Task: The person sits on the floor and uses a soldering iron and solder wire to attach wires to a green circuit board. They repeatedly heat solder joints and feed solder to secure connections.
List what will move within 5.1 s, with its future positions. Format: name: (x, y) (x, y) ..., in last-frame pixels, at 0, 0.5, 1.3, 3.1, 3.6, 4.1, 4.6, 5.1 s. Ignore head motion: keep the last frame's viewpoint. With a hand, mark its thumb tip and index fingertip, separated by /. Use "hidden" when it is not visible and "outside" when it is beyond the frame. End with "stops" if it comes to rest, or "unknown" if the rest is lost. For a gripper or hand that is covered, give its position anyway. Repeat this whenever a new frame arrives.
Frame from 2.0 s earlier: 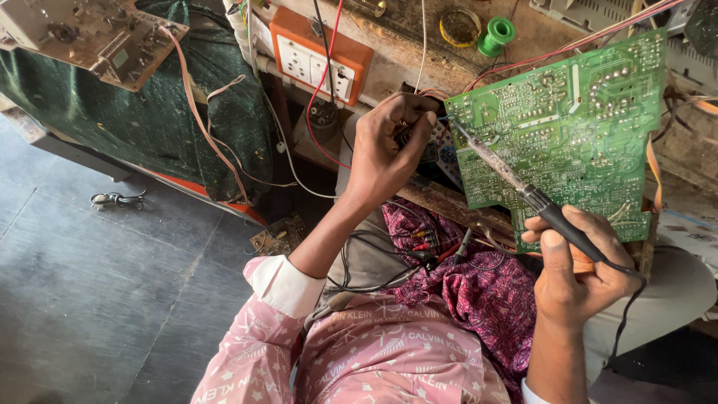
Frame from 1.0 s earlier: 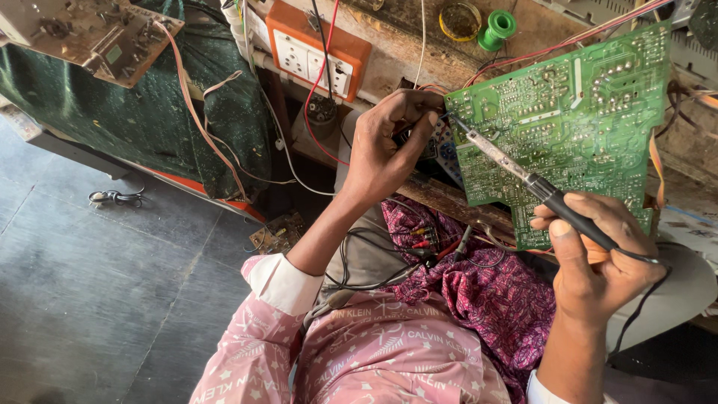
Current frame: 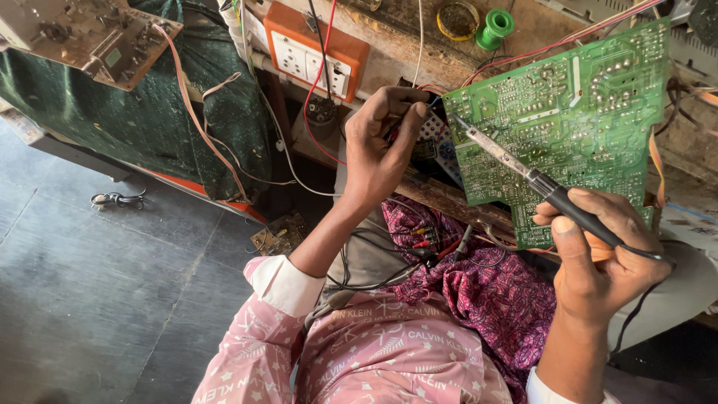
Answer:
black-handled soldering iron: (546, 187) (559, 188) (610, 248) outside hidden hidden hidden hidden
slim white soldering iron: (464, 240) (464, 240) (464, 240) (464, 240) (464, 240) (464, 240) (468, 246) (441, 317)
left hand: (420, 106)/(420, 100) (423, 108)/(420, 104) (440, 126)/(435, 112) (411, 126)/(415, 115) (418, 123)/(410, 113) (417, 124)/(414, 108) (412, 125)/(406, 120) (411, 125)/(403, 122)
right hand: (562, 217)/(572, 199) (581, 224)/(592, 206) (629, 284)/(646, 268) outside unknown

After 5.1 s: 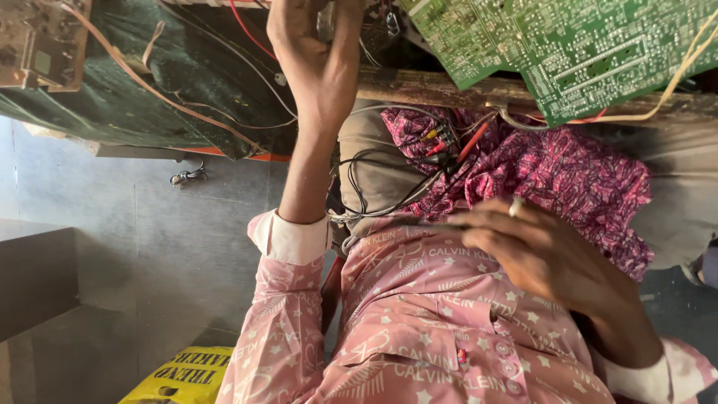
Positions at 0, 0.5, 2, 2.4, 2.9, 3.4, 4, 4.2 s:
slim white soldering iron: (454, 227) hidden (609, 20) (616, 20) (623, 14) outside outside outside
left hand: outside outside (478, 14)/outside (480, 19)/outside (479, 20)/outside (473, 21)/outside (434, 5)/outside outside
right hand: (486, 239)/(469, 238) (653, 258)/(697, 227) outside (542, 2)/outside (552, 0)/outside (582, 8)/outside outside outside

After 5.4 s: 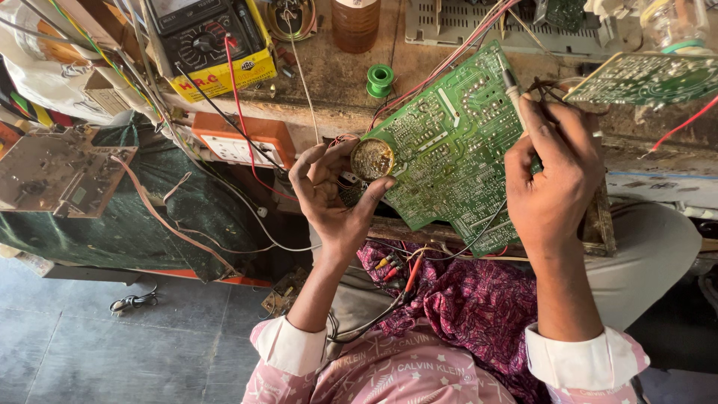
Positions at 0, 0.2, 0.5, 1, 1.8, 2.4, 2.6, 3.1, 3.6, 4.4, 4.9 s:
slim white soldering iron: (519, 109) (519, 106) (526, 107) (524, 106) (524, 101) (524, 104) (526, 109) (440, 181) (436, 183) (438, 180) (533, 97)
right hand: (530, 134)/(526, 96) (530, 135)/(525, 92) (539, 137)/(529, 97) (542, 131)/(533, 100) (544, 127)/(533, 90) (544, 135)/(533, 100) (545, 143)/(528, 106) (454, 190)/(437, 169) (448, 191)/(430, 171) (456, 184)/(440, 164) (545, 122)/(535, 101)

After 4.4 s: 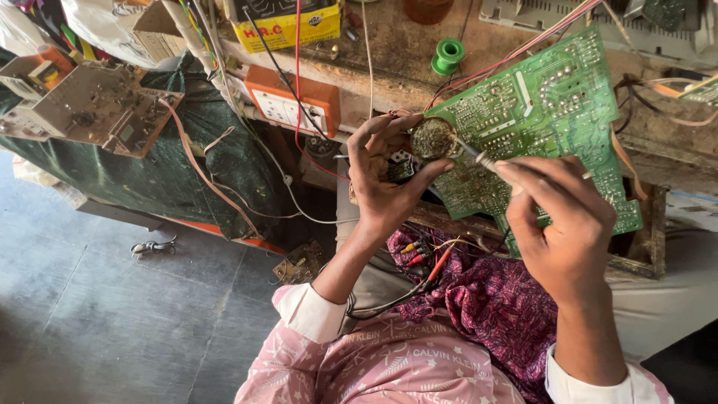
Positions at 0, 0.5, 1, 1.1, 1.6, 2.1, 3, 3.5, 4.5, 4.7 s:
slim white soldering iron: (501, 172) (630, 97) (610, 98) (612, 95) (606, 99) (603, 102) (614, 107) stops
right hand: (521, 179)/(509, 155) (636, 126)/(632, 101) (618, 128)/(613, 106) (618, 126)/(615, 105) (618, 128)/(614, 106) (622, 128)/(618, 109) (618, 141)/(613, 119) (625, 130)/(621, 110) (619, 138)/(613, 124) (621, 139)/(615, 124)

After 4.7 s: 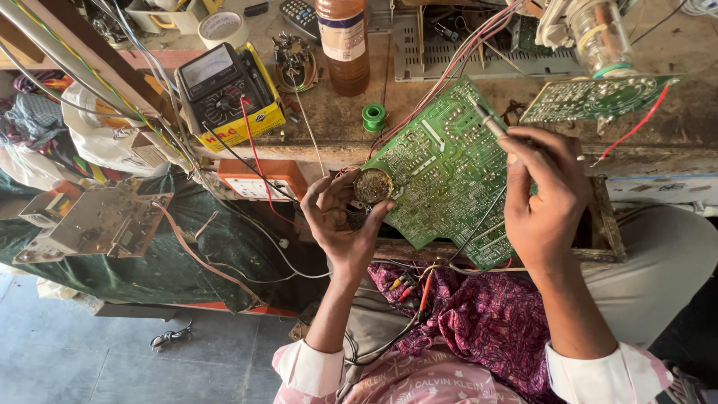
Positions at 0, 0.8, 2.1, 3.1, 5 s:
slim white soldering iron: (498, 132) (482, 134) (485, 133) (493, 298) (536, 288)
round yellow flux tin: (374, 186) (372, 186) (374, 187) (350, 170) hidden
left hand: (389, 204)/(331, 179) (387, 204)/(330, 179) (388, 203)/(329, 179) (362, 180)/(310, 155) (447, 89)/(456, 81)
right hand: (515, 153)/(504, 143) (493, 158)/(482, 140) (503, 142)/(497, 133) (512, 304)/(496, 290) outside

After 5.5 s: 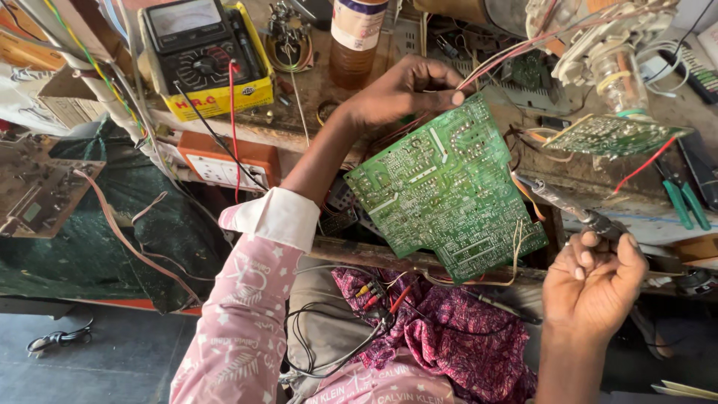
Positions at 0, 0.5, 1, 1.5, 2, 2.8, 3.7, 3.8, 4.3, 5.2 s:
black-handled soldering iron: (597, 222) (594, 212) (562, 187) (565, 185) (564, 182) (564, 181) (563, 182) (565, 181) (566, 181) (573, 184)
right hand: (629, 244)/(610, 252) (628, 250)/(642, 240) (583, 220)/(603, 208) (584, 219)/(599, 207) (589, 219)/(603, 205) (590, 220)/(604, 205) (588, 218)/(602, 207) (588, 218)/(602, 207) (590, 221)/(605, 209) (596, 221)/(607, 208)

